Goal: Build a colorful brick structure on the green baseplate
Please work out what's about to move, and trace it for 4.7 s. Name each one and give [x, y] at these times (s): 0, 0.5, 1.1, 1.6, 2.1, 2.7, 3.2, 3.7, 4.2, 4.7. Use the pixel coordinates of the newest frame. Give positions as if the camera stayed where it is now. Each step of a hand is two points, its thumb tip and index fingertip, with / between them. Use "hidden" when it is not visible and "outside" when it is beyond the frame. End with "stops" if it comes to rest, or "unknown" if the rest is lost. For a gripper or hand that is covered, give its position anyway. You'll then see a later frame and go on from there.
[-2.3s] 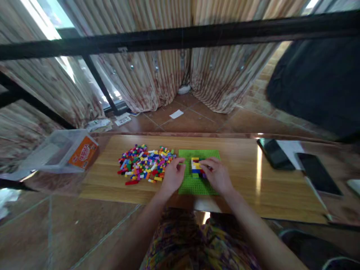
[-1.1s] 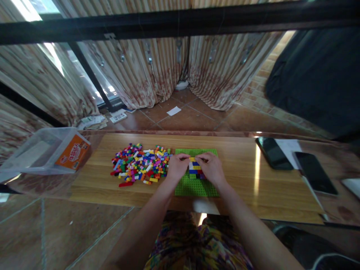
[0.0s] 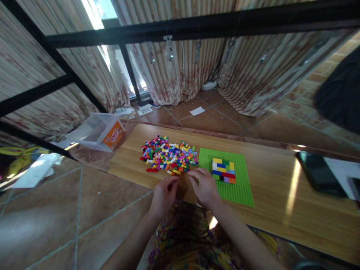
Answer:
long yellow brick: [176, 175] [175, 171] [197, 174] [237, 170] [235, 174] [230, 178] stops
left hand: [176, 183]/[180, 181] [171, 179]/[174, 174] [173, 177]/[174, 170] [178, 175]/[179, 169] [190, 178]/[193, 174] [226, 180]/[229, 179] [229, 180]/[227, 181] [220, 178]/[224, 174] [183, 150]/[187, 146] [183, 152]/[185, 151]
right hand: [191, 176]/[186, 177] [177, 172]/[175, 172] [200, 178]/[198, 177] [240, 174]/[238, 170] [238, 177]/[233, 174] [236, 180]/[230, 178] [236, 181]/[229, 179] [237, 184]/[234, 175] [243, 189]/[239, 184] [244, 189]/[240, 184]

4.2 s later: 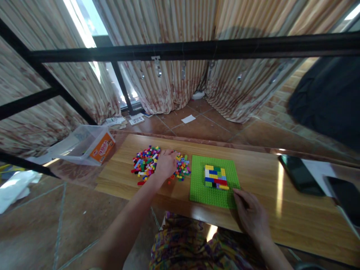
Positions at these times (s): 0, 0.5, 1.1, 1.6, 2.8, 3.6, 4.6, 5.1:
yellow brick: hidden hidden [191, 171] [225, 180] [226, 184] stops
left hand: [175, 159]/[179, 155] [176, 162]/[178, 161] [189, 172]/[191, 173] [222, 180]/[226, 181] [222, 182]/[227, 185] [221, 180]/[227, 180] [189, 185]/[193, 182] [175, 185]/[177, 185]
right hand: [235, 196]/[232, 191] [236, 196]/[233, 192] [237, 195]/[233, 191] [239, 192]/[234, 188] [233, 184]/[226, 184] [230, 181]/[226, 184] [243, 182]/[236, 184] [196, 173]/[191, 171]

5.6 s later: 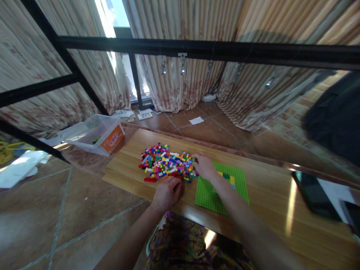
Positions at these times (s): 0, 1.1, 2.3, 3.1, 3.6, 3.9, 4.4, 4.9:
lime green brick: [195, 160] [238, 185] [232, 185] [232, 186] stops
left hand: [181, 185]/[182, 186] [182, 183]/[182, 184] [182, 184]/[182, 184] [182, 184]/[182, 184] [182, 184]/[182, 184] [181, 183]/[182, 184] [170, 184]/[173, 184] [146, 168]/[146, 162]
right hand: [194, 162]/[191, 159] [237, 189]/[234, 180] [231, 184]/[231, 185] [233, 185]/[231, 186] [233, 185]/[232, 187] [229, 184]/[236, 189] [262, 193]/[261, 198] [251, 198]/[251, 200]

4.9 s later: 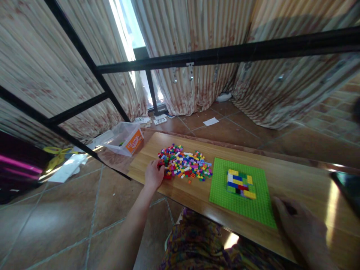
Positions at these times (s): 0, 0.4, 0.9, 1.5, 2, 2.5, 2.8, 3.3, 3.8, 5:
dark green brick: hidden hidden hidden hidden hidden [171, 161] [208, 175] [228, 174] [231, 174] [233, 173]
left hand: [162, 165]/[162, 160] [171, 166]/[174, 160] [168, 162]/[171, 159] [180, 176]/[182, 172] [164, 164]/[167, 160] [171, 163]/[172, 160] [205, 178]/[210, 174] [229, 177]/[226, 175] [233, 180]/[230, 173] [229, 174]/[229, 167]

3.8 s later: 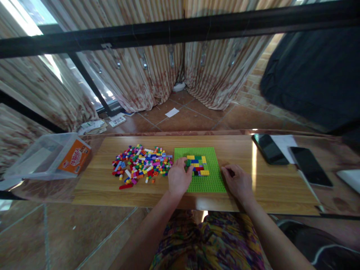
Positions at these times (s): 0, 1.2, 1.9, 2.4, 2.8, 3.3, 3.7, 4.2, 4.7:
left hand: [191, 167]/[187, 161] [187, 163]/[186, 155] [186, 158]/[185, 153] [187, 158]/[185, 153] [187, 158]/[185, 155] [188, 158]/[185, 154] [192, 158]/[187, 156] [189, 159]/[186, 157] [185, 154]/[187, 151]
right hand: [223, 168]/[223, 171] [222, 168]/[223, 171] [197, 157]/[197, 160] [195, 158]/[195, 161] [195, 158]/[195, 160] [193, 158]/[196, 161] [192, 160]/[196, 160] [192, 160]/[196, 162] [215, 152]/[220, 163]

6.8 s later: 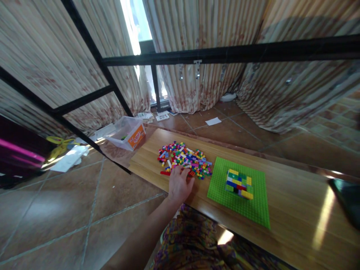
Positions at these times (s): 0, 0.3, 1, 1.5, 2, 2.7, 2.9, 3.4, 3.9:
small orange brick: hidden hidden hidden hidden [188, 152] [262, 206] [270, 201] [267, 191] [255, 181]
left hand: [192, 179]/[190, 171] [192, 176]/[193, 173] [185, 178]/[187, 177] [185, 179]/[187, 174] [185, 179]/[187, 174] [194, 180]/[195, 174] [207, 183]/[210, 177] [226, 180]/[229, 172] [231, 186]/[230, 173]

